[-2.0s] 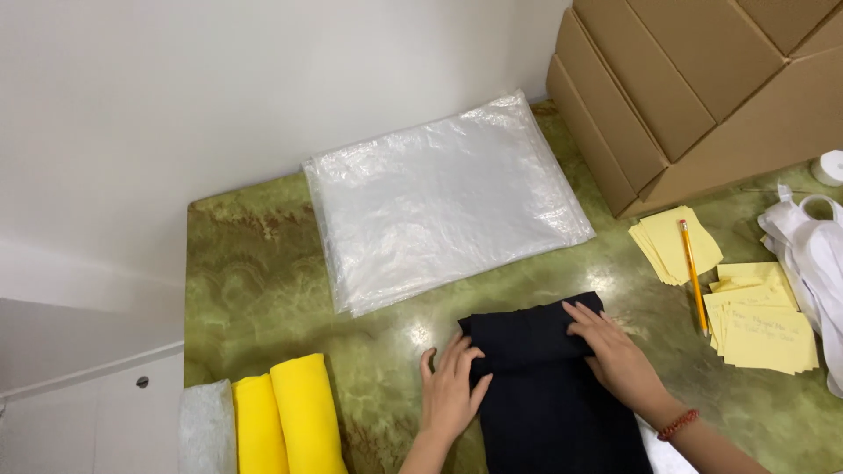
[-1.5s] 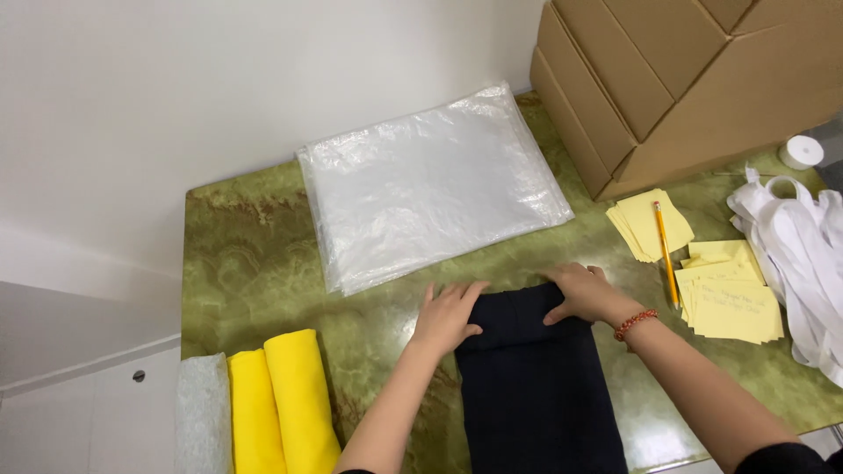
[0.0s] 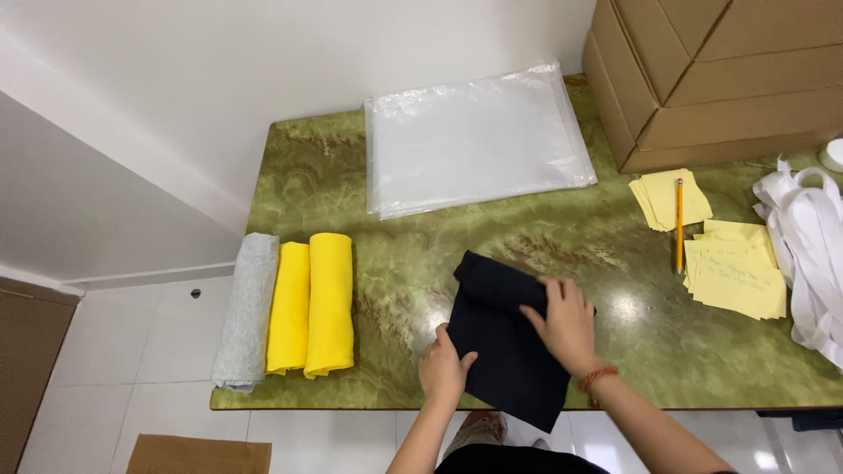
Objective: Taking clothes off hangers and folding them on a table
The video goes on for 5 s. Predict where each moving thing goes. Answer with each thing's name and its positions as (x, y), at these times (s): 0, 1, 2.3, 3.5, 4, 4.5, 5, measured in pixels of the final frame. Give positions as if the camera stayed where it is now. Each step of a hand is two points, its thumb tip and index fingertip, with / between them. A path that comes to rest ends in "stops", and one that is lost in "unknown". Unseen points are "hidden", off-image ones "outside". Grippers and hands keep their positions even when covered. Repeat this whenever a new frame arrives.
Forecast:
black garment: (507, 336) (541, 344) (453, 365) (287, 249) hidden hidden hidden
left hand: (474, 352)/(445, 328) (512, 361)/(509, 310) (431, 357)/(434, 332) (450, 319)/(475, 275) (802, 439)/outside outside unknown
right hand: (523, 308)/(541, 282) (588, 337)/(584, 312) (495, 347)/(461, 341) (463, 287)/(467, 265) outside outside unknown

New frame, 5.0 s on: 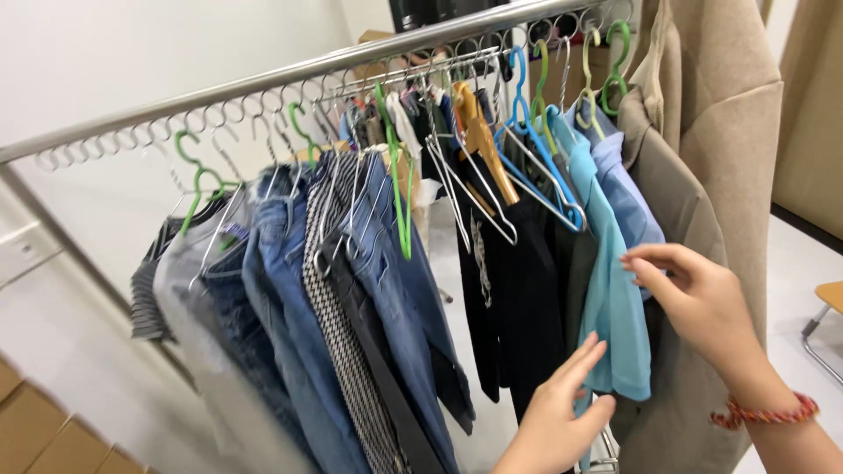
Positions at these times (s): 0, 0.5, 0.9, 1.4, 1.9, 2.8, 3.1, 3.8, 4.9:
dark green printed T-shirt: (577, 270) (577, 270) (567, 261) (554, 287) (560, 305) (561, 345) (566, 373) outside outside
green plastic hanger: (544, 121) (544, 121) (544, 121) (544, 121) (545, 154) (563, 173) (563, 173) (563, 173) hidden
left hand: (606, 400)/(605, 343) (564, 281)/(534, 231) (543, 235)/(526, 204) (545, 193)/(546, 176) (553, 208)/(550, 186) (558, 258)/(566, 237) (564, 308)/(565, 281) (555, 401)/(548, 397) outside
right hand: (634, 263)/(627, 259) (548, 201)/(531, 161) (543, 192)/(553, 173) (543, 231)/(550, 202) (561, 249)/(565, 235) (578, 276)/(574, 260) (577, 281)/(573, 270) (565, 410)/(576, 418) outside

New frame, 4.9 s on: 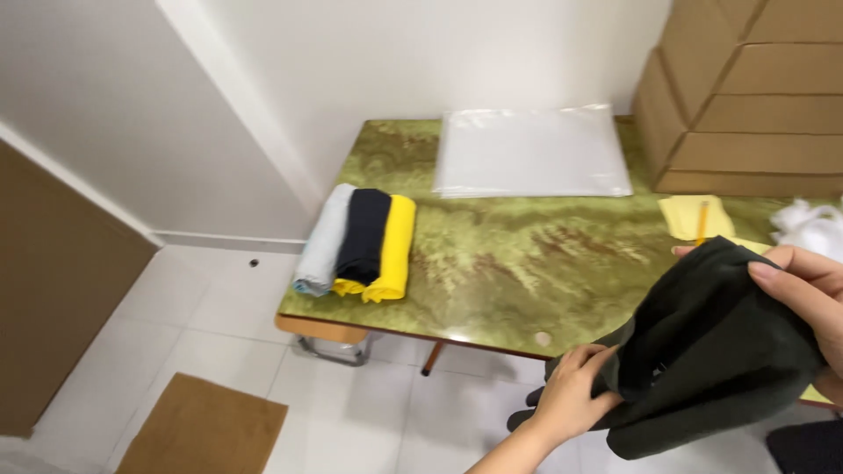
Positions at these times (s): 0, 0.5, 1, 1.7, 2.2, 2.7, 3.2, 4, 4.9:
dark green printed T-shirt: (705, 349) (549, 333) (532, 334) (538, 339) (519, 353) (542, 364) (486, 406) (491, 370) (547, 351)
left hand: (615, 396)/(619, 348) (415, 328)/(420, 331) (411, 345)/(409, 324) (417, 338)/(413, 327) (392, 333)/(388, 331) (437, 341)/(440, 348) (507, 324)/(510, 332) (487, 312)/(491, 302) (484, 358)/(489, 327)
right hand: (750, 268)/(757, 301) (613, 251)/(605, 258) (641, 245)/(630, 250) (636, 256)/(629, 267) (623, 278)/(617, 295) (633, 297)/(618, 297) (513, 334)/(514, 343) (497, 316)/(502, 309) (552, 271)/(566, 265)

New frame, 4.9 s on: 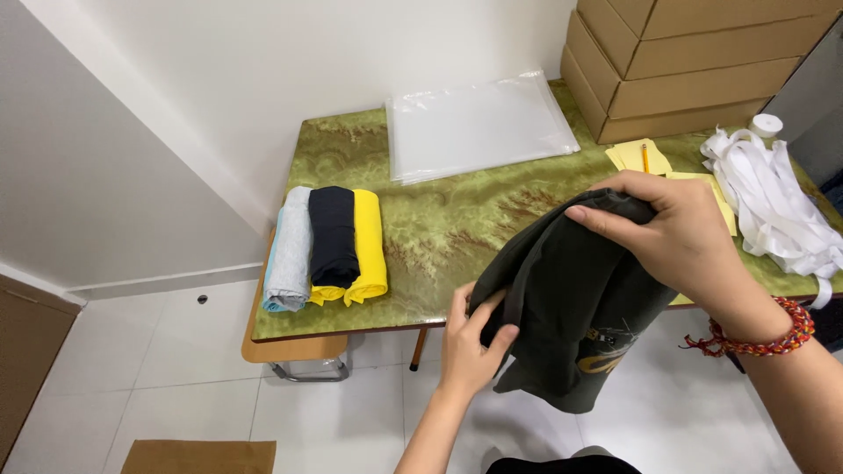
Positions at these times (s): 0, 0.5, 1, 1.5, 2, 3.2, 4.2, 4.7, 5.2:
dark green printed T-shirt: (580, 300) (606, 274) (576, 261) (562, 248) (541, 182) (496, 159) (514, 136) (522, 166) (522, 158)
left hand: (513, 325)/(505, 295) (478, 311)/(482, 304) (403, 282)/(404, 281) (390, 276)/(388, 276) (378, 201)/(376, 194) (411, 185)/(404, 185) (547, 167)/(558, 149) (468, 127)/(464, 131) (476, 121)/(479, 114)
right hand: (575, 216)/(585, 208) (662, 174)/(677, 169) (688, 167)/(699, 162) (662, 107)/(679, 100) (597, 15)/(614, 10) (495, 108)/(497, 101) (529, 131)/(525, 135) (540, 108)/(550, 102) (561, 129)/(555, 122)

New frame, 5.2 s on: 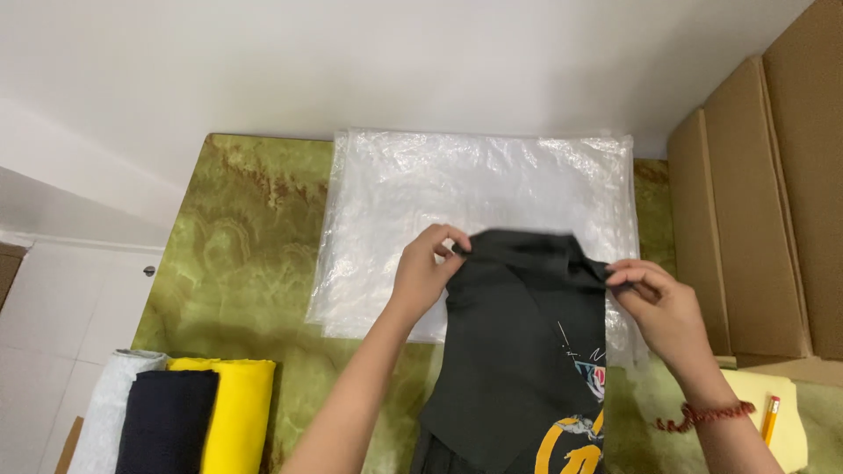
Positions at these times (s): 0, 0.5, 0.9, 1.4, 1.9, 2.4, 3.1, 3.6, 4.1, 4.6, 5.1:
dark green printed T-shirt: (524, 355) (516, 376) (518, 379) (517, 421) (511, 445) outside outside outside outside outside outside
left hand: (461, 255)/(467, 249) (473, 283)/(473, 262) (478, 309)/(482, 273) (487, 390)/(473, 376) (467, 372)/(474, 336) (461, 448)/(459, 443) (436, 460)/(454, 428) outside outside/(411, 432) (415, 473)/(422, 440) outside
right hand: (616, 292)/(610, 278) (572, 311)/(577, 273) (569, 318)/(575, 276) (587, 352)/(579, 333) (579, 379)/(580, 362) (579, 438)/(578, 403) (565, 458)/(562, 430) outside outside/(546, 440) outside/(519, 447) outside/(538, 464)

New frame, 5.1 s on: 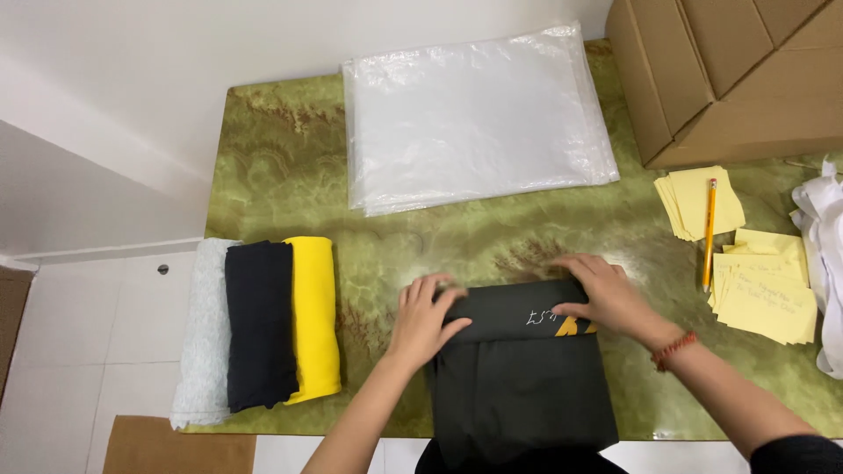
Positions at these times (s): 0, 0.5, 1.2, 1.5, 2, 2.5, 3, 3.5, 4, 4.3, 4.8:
dark green printed T-shirt: (520, 353) (509, 330) (508, 350) (508, 352) (509, 361) (487, 355) (496, 344) (380, 368) (191, 357) (202, 339) hidden
left hand: (468, 320)/(460, 296) (453, 299)/(462, 264) (465, 338)/(463, 276) (458, 352)/(464, 314) (469, 371)/(472, 331) (476, 398)/(453, 345) (478, 410)/(446, 366) (370, 429)/(368, 381) (212, 403)/(159, 376) (227, 381)/(176, 355) (464, 333)/(459, 299)
right hand: (554, 311)/(554, 265) (564, 280)/(552, 252) (548, 312)/(548, 297) (565, 330)/(569, 323) (547, 365)/(530, 315) (521, 370)/(510, 319) (494, 362)/(496, 355) (379, 331)/(375, 324) (234, 322)/(261, 289) (356, 317)/(363, 301) (573, 332)/(571, 335)

